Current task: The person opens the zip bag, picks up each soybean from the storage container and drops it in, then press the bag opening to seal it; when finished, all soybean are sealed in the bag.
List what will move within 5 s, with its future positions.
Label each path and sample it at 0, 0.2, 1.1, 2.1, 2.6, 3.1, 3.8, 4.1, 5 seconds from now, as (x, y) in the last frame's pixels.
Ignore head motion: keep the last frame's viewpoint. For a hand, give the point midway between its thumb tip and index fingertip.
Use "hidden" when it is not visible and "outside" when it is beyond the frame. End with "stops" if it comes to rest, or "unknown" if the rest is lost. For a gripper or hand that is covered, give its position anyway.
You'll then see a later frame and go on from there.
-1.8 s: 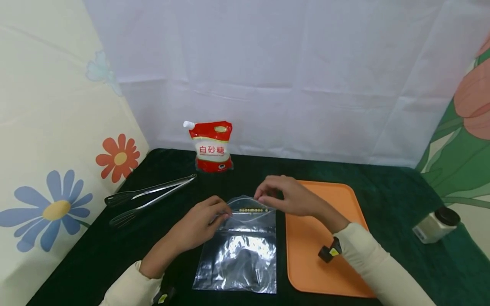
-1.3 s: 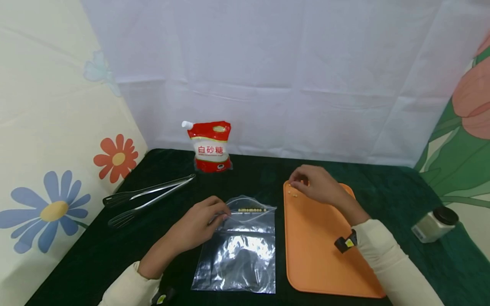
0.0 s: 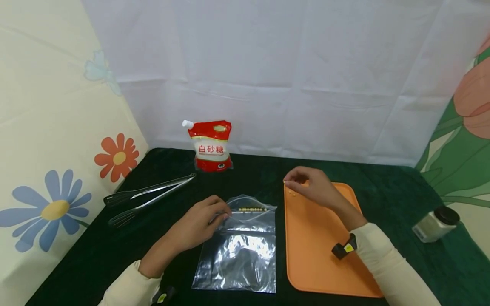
soybean: (285, 182) (272, 193) hidden hidden hidden hidden hidden hidden hidden
soybean: (293, 195) hidden hidden (293, 194) (277, 188) (257, 203) hidden hidden hidden
right hand: (270, 183) (259, 192) (260, 184) (276, 193) (262, 187) (245, 201) (269, 176) (279, 178) (274, 181)

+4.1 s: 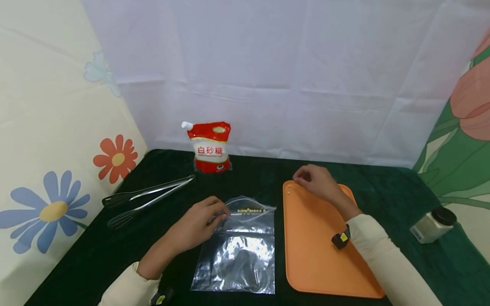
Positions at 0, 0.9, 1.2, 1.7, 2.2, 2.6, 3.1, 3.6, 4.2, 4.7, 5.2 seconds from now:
soybean: (289, 186) (290, 185) (284, 179) (255, 197) hidden hidden hidden hidden hidden hidden hidden
soybean: (288, 193) (288, 193) (288, 193) (288, 193) (288, 193) (288, 193) (289, 194) (282, 189) (259, 201) hidden hidden
left hand: (213, 218) (212, 218) (212, 218) (212, 218) (212, 218) (212, 217) (212, 218) (212, 218) (212, 218) (212, 217) (210, 200)
right hand: (278, 179) (273, 182) (268, 178) (242, 195) (244, 195) (269, 184) (272, 190) (265, 187) (246, 199) (246, 203) (250, 201)

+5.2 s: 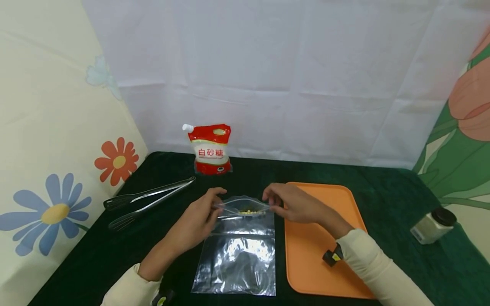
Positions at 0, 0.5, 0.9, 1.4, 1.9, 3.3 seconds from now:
left hand: (210, 201) (204, 204) stops
right hand: (251, 202) (251, 201) (251, 200) (251, 200) (225, 200) (248, 203)

